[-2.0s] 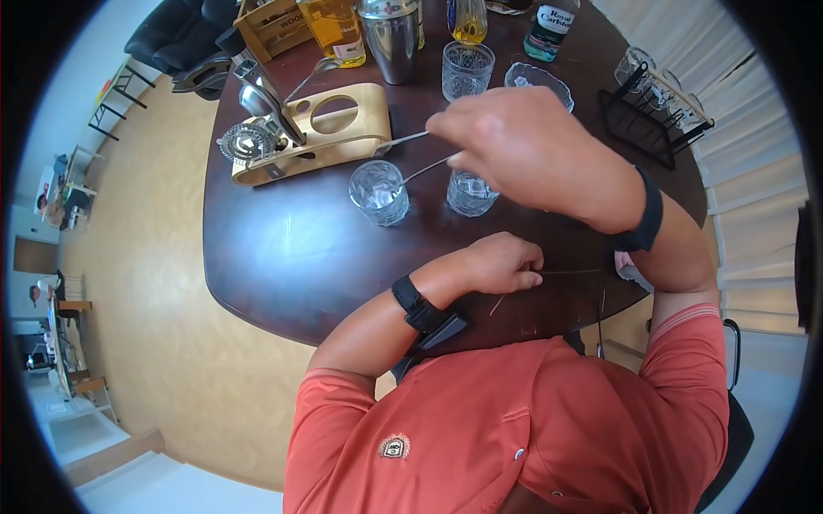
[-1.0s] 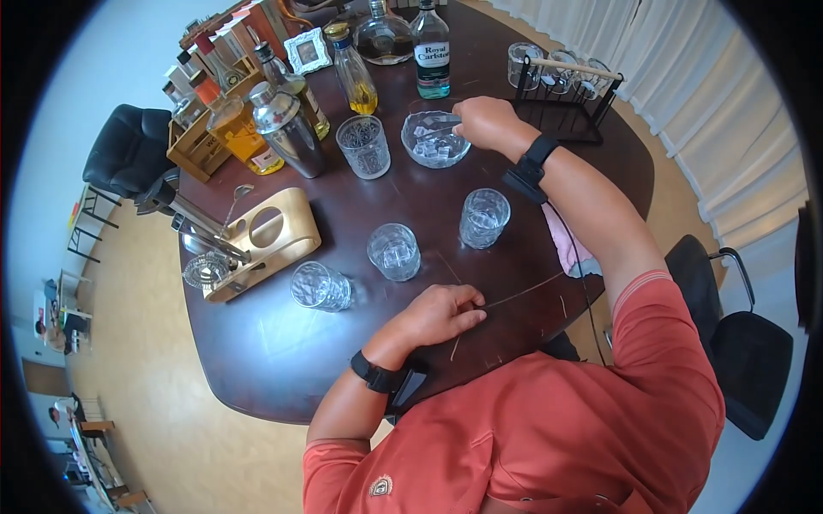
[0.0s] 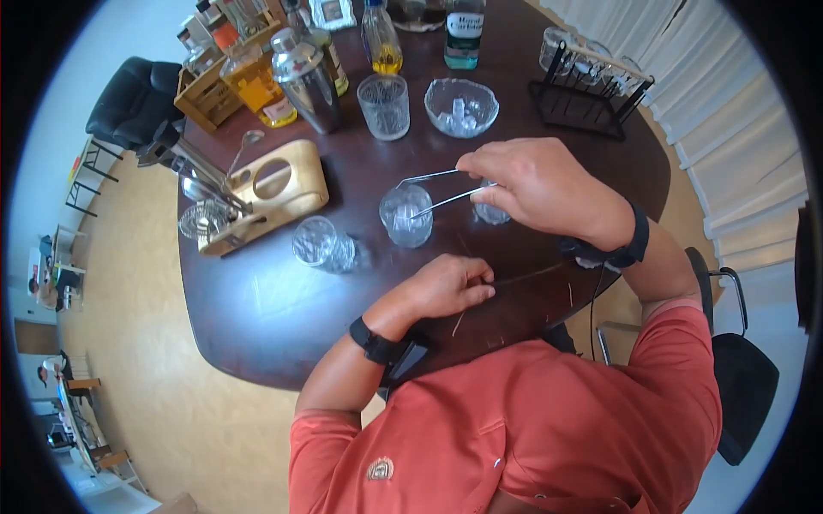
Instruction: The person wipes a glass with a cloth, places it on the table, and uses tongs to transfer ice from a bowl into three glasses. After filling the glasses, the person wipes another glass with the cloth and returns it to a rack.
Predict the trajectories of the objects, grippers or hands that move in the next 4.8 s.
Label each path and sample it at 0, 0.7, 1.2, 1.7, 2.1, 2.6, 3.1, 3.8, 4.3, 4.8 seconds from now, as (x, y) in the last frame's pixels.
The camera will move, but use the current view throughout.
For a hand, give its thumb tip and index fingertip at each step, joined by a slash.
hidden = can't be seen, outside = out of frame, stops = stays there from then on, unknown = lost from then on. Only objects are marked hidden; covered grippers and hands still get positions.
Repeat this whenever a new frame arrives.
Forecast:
metal ice tongs: (450, 186) (476, 102) (478, 97) (563, 176) (529, 106) (484, 105) (480, 105) (488, 98) (473, 111) (458, 85)
right hand: (482, 195)/(469, 167) (491, 112)/(500, 107) (494, 107)/(499, 100) (586, 195)/(584, 168) (548, 116)/(549, 97) (502, 110)/(506, 104) (514, 114)/(508, 95) (509, 102)/(510, 85) (495, 109)/(496, 105) (486, 89)/(481, 73)

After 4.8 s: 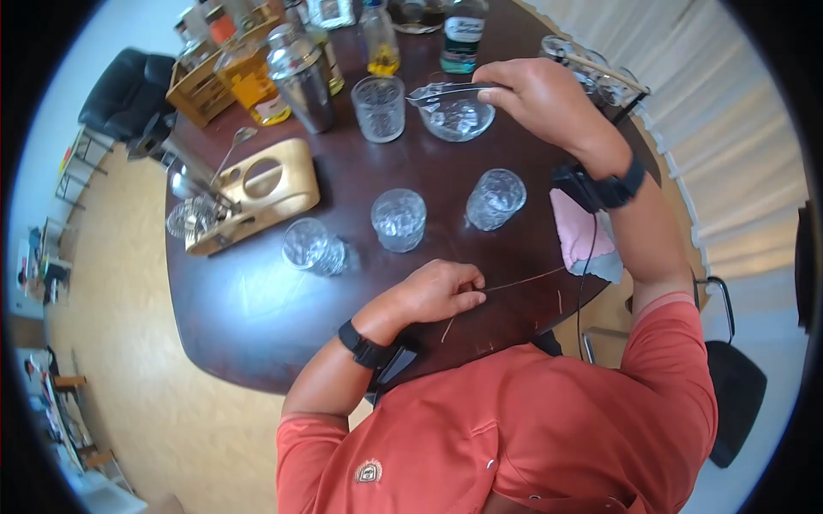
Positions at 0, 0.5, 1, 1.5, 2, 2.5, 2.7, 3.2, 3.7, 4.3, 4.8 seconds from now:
metal ice tongs: (457, 90) (309, 220) (469, 121) (558, 133) (479, 108) (481, 120) stops
clear patterned glass tumbler: (314, 247) (314, 247) (314, 247) (314, 247) (314, 247) (315, 248) (314, 252) (324, 261) (326, 265) (332, 275) (312, 273)
clear patterned glass tumbler: (495, 199) (495, 199) (495, 199) (495, 199) (495, 199) (495, 199) (491, 204) (502, 224) (523, 207) (517, 222) (518, 222)
left hand: (481, 298)/(477, 287) (479, 301)/(474, 288) (478, 301)/(475, 288) (483, 294)/(480, 284) (324, 321)/(320, 307) (328, 270)/(279, 223) (335, 270)/(298, 230) (351, 279)/(309, 235) (356, 281)/(310, 237) (351, 287)/(313, 243) (306, 275)/(294, 250)
right hand: (485, 95)/(481, 79) (337, 219)/(331, 198) (508, 145)/(504, 106) (570, 159)/(571, 134) (488, 122)/(492, 108) (514, 210)/(519, 143) (487, 233)/(495, 169) (504, 255)/(508, 199) (520, 232)/(531, 175) (517, 239)/(520, 181) (516, 238)/(519, 181)

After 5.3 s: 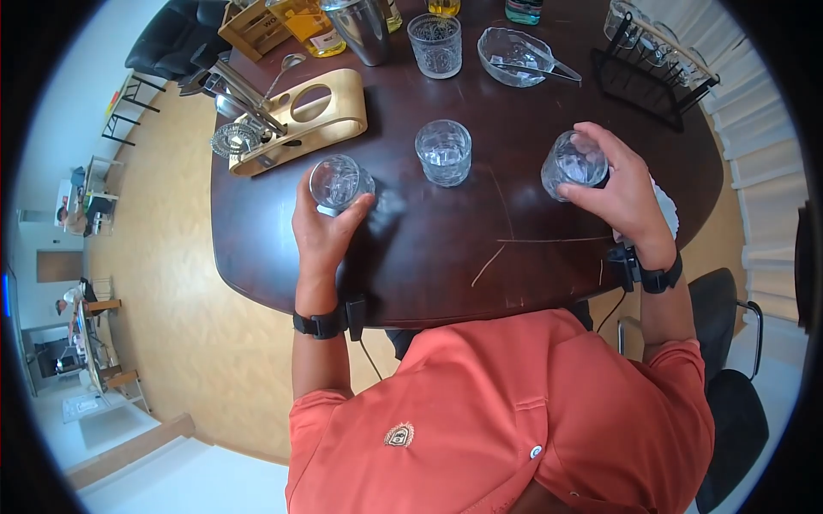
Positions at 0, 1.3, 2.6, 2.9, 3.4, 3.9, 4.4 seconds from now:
clear patterned glass tumbler: (444, 152) (478, 173) (450, 164) (460, 165) stops
clear patterned glass tumbler: (574, 164) (572, 180) (567, 180) (545, 151) (485, 140) (463, 147) (472, 138)
left hand: (368, 198)/(322, 170) (481, 190)/(466, 135) (470, 193)/(431, 143) (480, 195)/(442, 145) (479, 195)/(438, 134) (481, 195)/(449, 134) (481, 194)/(452, 137)
right hand: (567, 191)/(579, 131) (558, 209)/(580, 146) (554, 206)/(568, 155) (549, 175)/(548, 109) (518, 152)/(481, 101) (495, 139)/(463, 116) (504, 139)/(468, 113)

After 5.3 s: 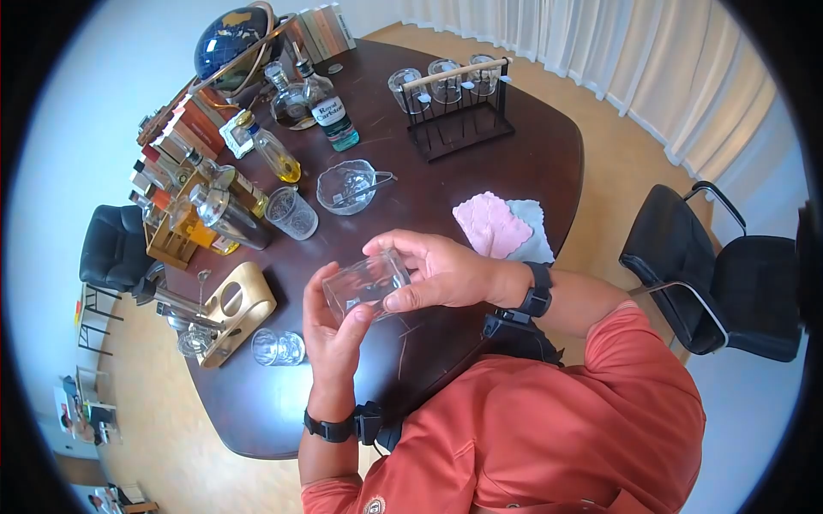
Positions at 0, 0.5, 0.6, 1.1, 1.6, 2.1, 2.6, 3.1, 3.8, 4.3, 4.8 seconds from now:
metal ice tongs: (366, 186) (366, 186) (366, 186) (366, 186) (366, 186) (366, 186) (366, 186) (366, 186) (351, 181) (353, 180) (377, 224)
clear patterned glass tumbler: (366, 285) (526, 66) (521, 61) (506, 94) (506, 95) stops
left hand: (370, 309)/(334, 262) (339, 394)/(338, 374) (322, 398)/(322, 379) (314, 402)/(317, 393) (322, 405)/(319, 394) (341, 407)/(340, 400) (334, 400)/(336, 395) (346, 375)/(316, 349) (362, 310)/(323, 288) (295, 346)/(255, 336) (300, 342)/(260, 322)
right hand: (390, 307)/(365, 252) (522, 69)/(536, 38) (513, 59)/(532, 34) (496, 94)/(509, 68) (501, 87)/(514, 61) (472, 196)/(473, 177) (482, 258)/(475, 236) (387, 213)/(384, 191) (354, 191)/(357, 166) (366, 187)/(368, 170) (403, 238)/(390, 209)

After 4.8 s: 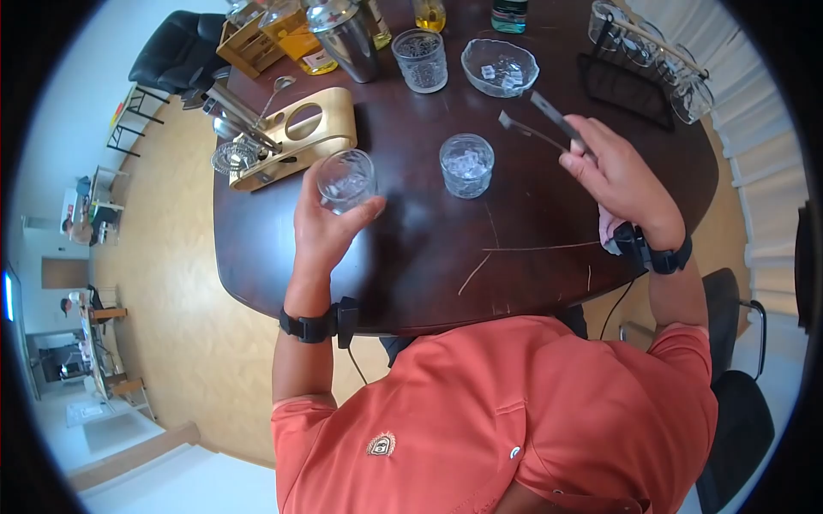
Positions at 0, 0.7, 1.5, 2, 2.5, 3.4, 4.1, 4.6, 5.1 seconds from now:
metal ice tongs: (547, 126) (548, 212) (545, 217) (525, 196) (540, 194) (549, 201) stops
clear patterned glass tumbler: (346, 181) (424, 146) (439, 137) (437, 140) (384, 142) (389, 198) (718, 68) (669, 70) (663, 81)
left hand: (376, 203)/(335, 160) (411, 170)/(431, 109) (420, 159)/(460, 107) (414, 161)/(452, 107) (394, 168)/(375, 103) (417, 242)/(357, 149) (412, 209)/(403, 165) (322, 237)/(314, 215) (382, 207)/(369, 177)
right hand: (567, 159)/(567, 121) (572, 242)/(576, 201) (568, 245)/(573, 205) (552, 224)/(560, 191) (566, 204)/(574, 178) (501, 102)/(498, 82) unknown

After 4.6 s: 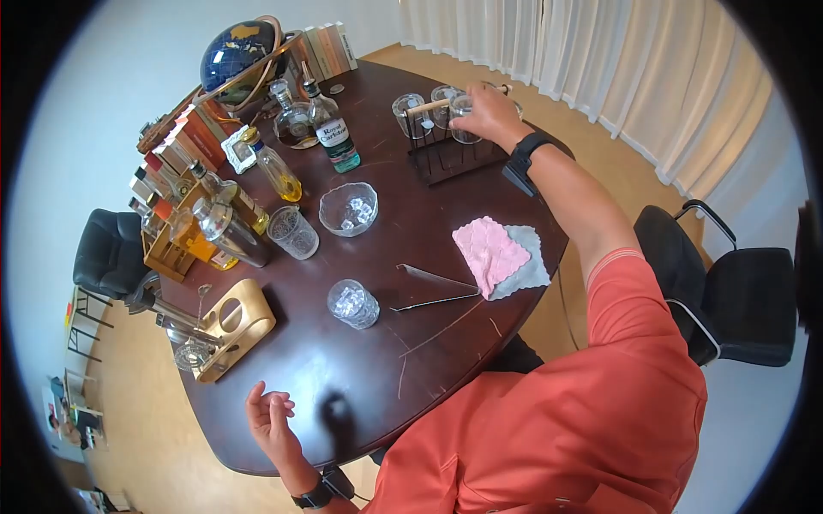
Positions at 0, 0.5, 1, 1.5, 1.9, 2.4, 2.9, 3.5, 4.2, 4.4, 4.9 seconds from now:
metal ice tongs: (438, 289) (438, 289) (438, 289) (420, 263) (397, 257) (352, 276) (335, 292) (326, 284) (357, 199) (361, 187) (352, 209)
clear patterned glass tumbler: (352, 303) (352, 303) (352, 303) (337, 302) (328, 302) (318, 310) (320, 310) (314, 308) (324, 302) (326, 276) (340, 269)
clear ice cube: hidden hidden hidden hidden hidden hidden hidden (294, 310) (336, 207) hidden hidden
left hand: (275, 397)/(263, 383) (307, 361)/(289, 342) (364, 335)/(320, 288) (358, 316)/(329, 282) (341, 316)/(303, 283) (332, 321)/(291, 296) (328, 325)/(294, 299) (330, 321)/(288, 299) (345, 311)/(307, 285) (347, 283)/(309, 261) (362, 276)/(321, 252)
right hand: (454, 124)/(471, 94) (457, 131)/(471, 103) (429, 290)/(420, 242) (424, 285)/(416, 258) (402, 286)/(386, 253) (357, 278)/(348, 270) (331, 300)/(321, 292) (318, 293)/(316, 287) (369, 201)/(364, 191) (371, 196)/(371, 180) (372, 207)/(360, 186)

